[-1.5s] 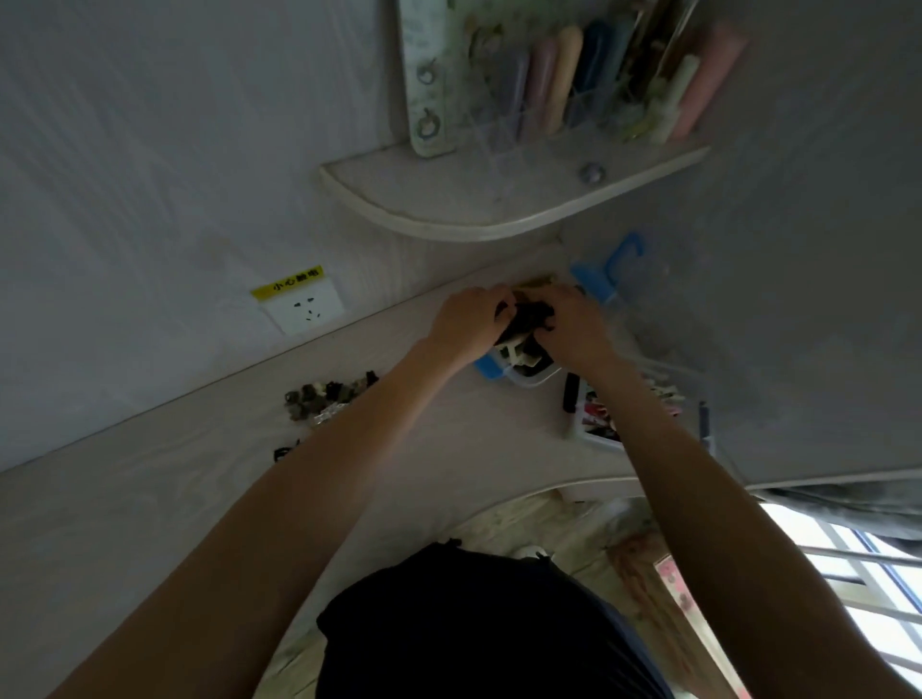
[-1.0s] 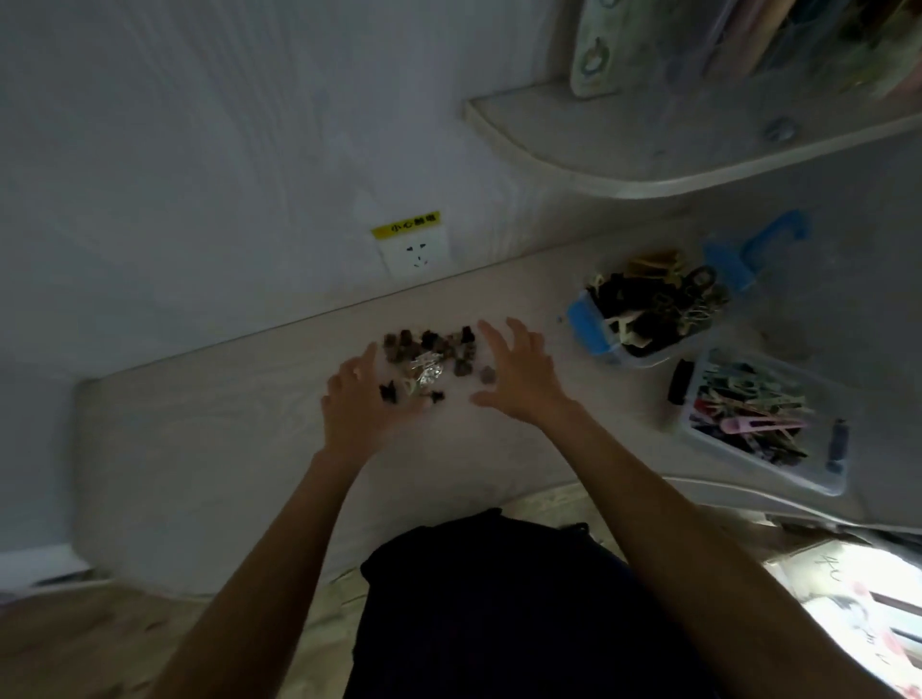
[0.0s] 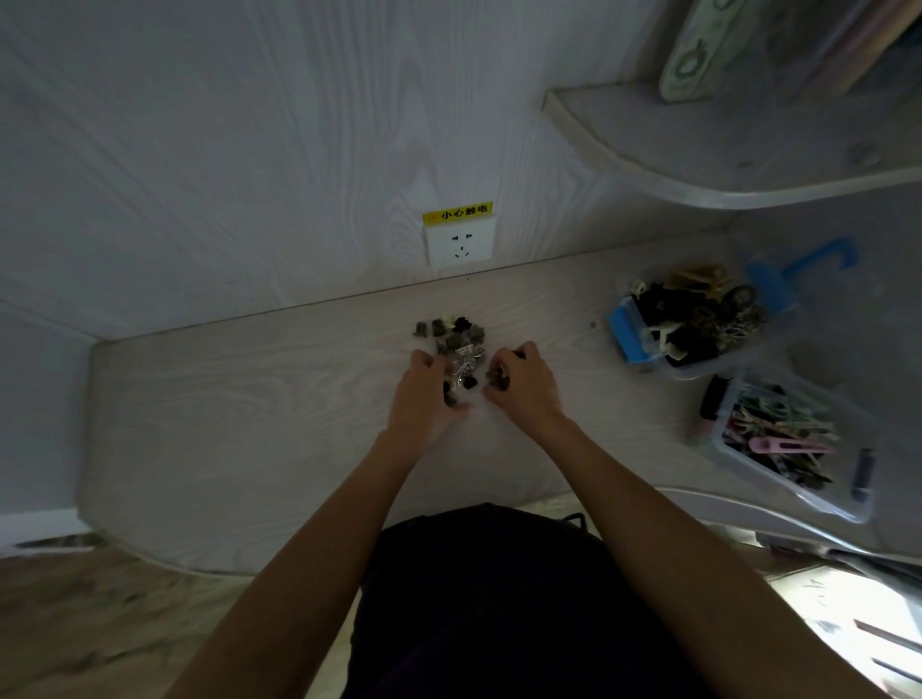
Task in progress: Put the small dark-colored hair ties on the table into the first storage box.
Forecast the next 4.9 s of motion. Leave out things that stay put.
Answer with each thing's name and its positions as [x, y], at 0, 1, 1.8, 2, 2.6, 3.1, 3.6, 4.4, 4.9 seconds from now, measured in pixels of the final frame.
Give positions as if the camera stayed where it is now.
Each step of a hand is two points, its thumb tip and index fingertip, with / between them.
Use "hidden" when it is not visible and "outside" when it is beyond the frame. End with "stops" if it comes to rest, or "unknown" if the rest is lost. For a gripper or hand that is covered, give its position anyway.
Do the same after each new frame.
bunch of small dark hair clips: [448, 391] [717, 301] hidden hidden hidden hidden hidden hidden hidden
bunch of small brown hair clips: [498, 375] [788, 316] hidden hidden hidden hidden hidden hidden hidden
bunch of small black and brown hair clips: [455, 334] [455, 334] [455, 334] [455, 334] [455, 341] [492, 320] [704, 322] hidden hidden
silver hair clip: [465, 360] [465, 360] [465, 360] [465, 360] [484, 363] [593, 346] [795, 290] [764, 306] hidden
left hand: [472, 406]/[450, 371] [700, 314]/[701, 284] [552, 318]/[567, 308] [429, 366]/[441, 314] [448, 356]/[455, 331] [510, 326]/[513, 313] [722, 328]/[725, 297] [684, 312]/[690, 287] [686, 316]/[678, 277]
right hand: [486, 387]/[495, 368] [711, 321]/[728, 303] [603, 351]/[592, 330] [486, 395]/[503, 333] [480, 378]/[483, 345] [565, 354]/[587, 329] [780, 297]/[783, 273] [787, 310]/[777, 305] [740, 334]/[726, 305]

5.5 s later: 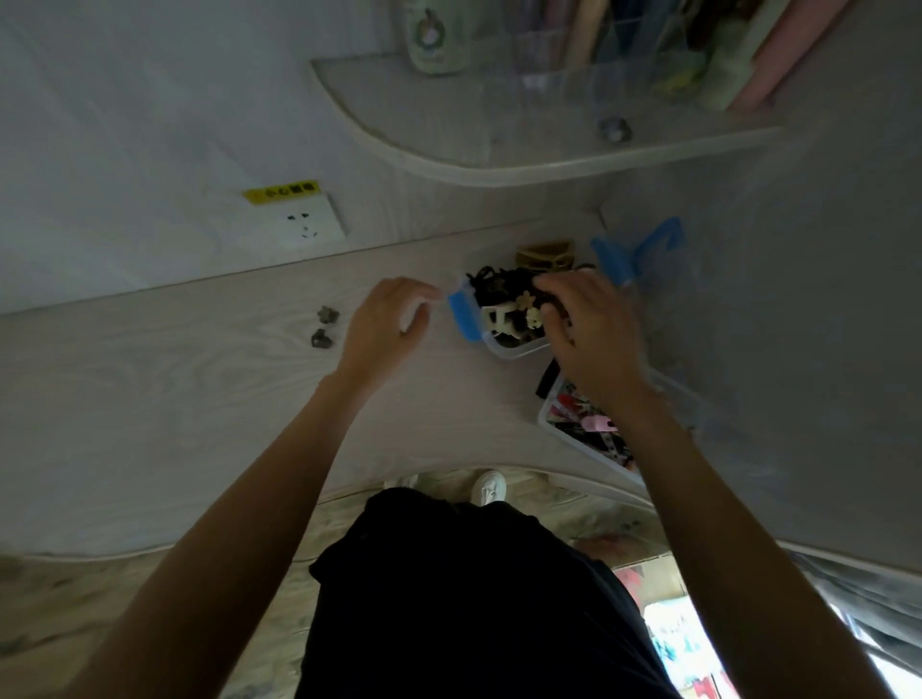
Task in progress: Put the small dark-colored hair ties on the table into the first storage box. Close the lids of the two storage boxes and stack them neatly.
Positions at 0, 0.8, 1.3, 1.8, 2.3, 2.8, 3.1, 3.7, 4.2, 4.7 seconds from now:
clear lid with blue handle: [663, 245] [663, 245] [663, 245] [663, 245] [663, 245] [649, 257] [563, 239] [535, 277] stops
small dark claw clip: [321, 339] [340, 314] [484, 281] hidden hidden hidden hidden hidden hidden hidden
small olive claw clip: [327, 314] [383, 321] [585, 301] hidden hidden hidden hidden hidden hidden hidden
left hand: [419, 307]/[435, 293] [353, 322]/[350, 304] [496, 308]/[496, 269] [532, 327]/[549, 294] [506, 335]/[508, 296] [487, 330]/[456, 276] [454, 289]/[452, 276] [475, 289]/[446, 269] [481, 288]/[460, 298] [479, 288]/[453, 288]
right hand: [547, 299]/[539, 279] [380, 327]/[385, 316] [579, 297]/[592, 273] [567, 313]/[581, 296] [617, 302]/[624, 279] [661, 276]/[669, 247] [549, 314]/[541, 291] [608, 283]/[611, 259] [601, 290]/[629, 264] [619, 284]/[626, 258]

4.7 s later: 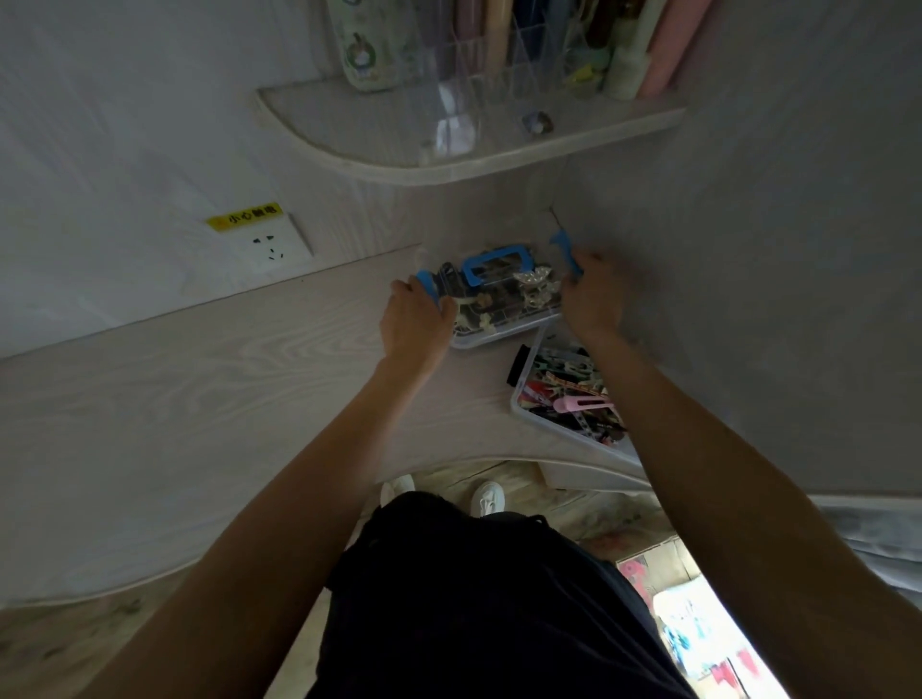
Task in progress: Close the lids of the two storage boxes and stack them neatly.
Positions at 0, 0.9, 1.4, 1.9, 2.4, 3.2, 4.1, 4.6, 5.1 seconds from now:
clear storage box with black latches: [581, 396] [586, 395] [545, 402] [532, 408] [537, 404] [541, 403] [540, 365] [492, 254] [500, 246]
clear lid with white sticker: hidden [697, 386] [640, 390] [537, 393] [541, 393] [544, 392] [541, 348] [492, 234] [498, 228]
left hand: [441, 287]/[418, 291] [533, 386]/[527, 335] [486, 400]/[485, 364] [489, 406]/[477, 367] [490, 395]/[479, 365] [485, 389]/[483, 401] [466, 370]/[465, 344] [441, 271]/[438, 260] [441, 312]/[426, 296]
right hand: [572, 270]/[577, 246] [688, 400]/[705, 377] [651, 385]/[651, 360] [542, 452]/[529, 438] [602, 427]/[607, 423] [592, 437]/[610, 415] [612, 391]/[633, 355] [553, 253]/[563, 205] [550, 321]/[534, 300]

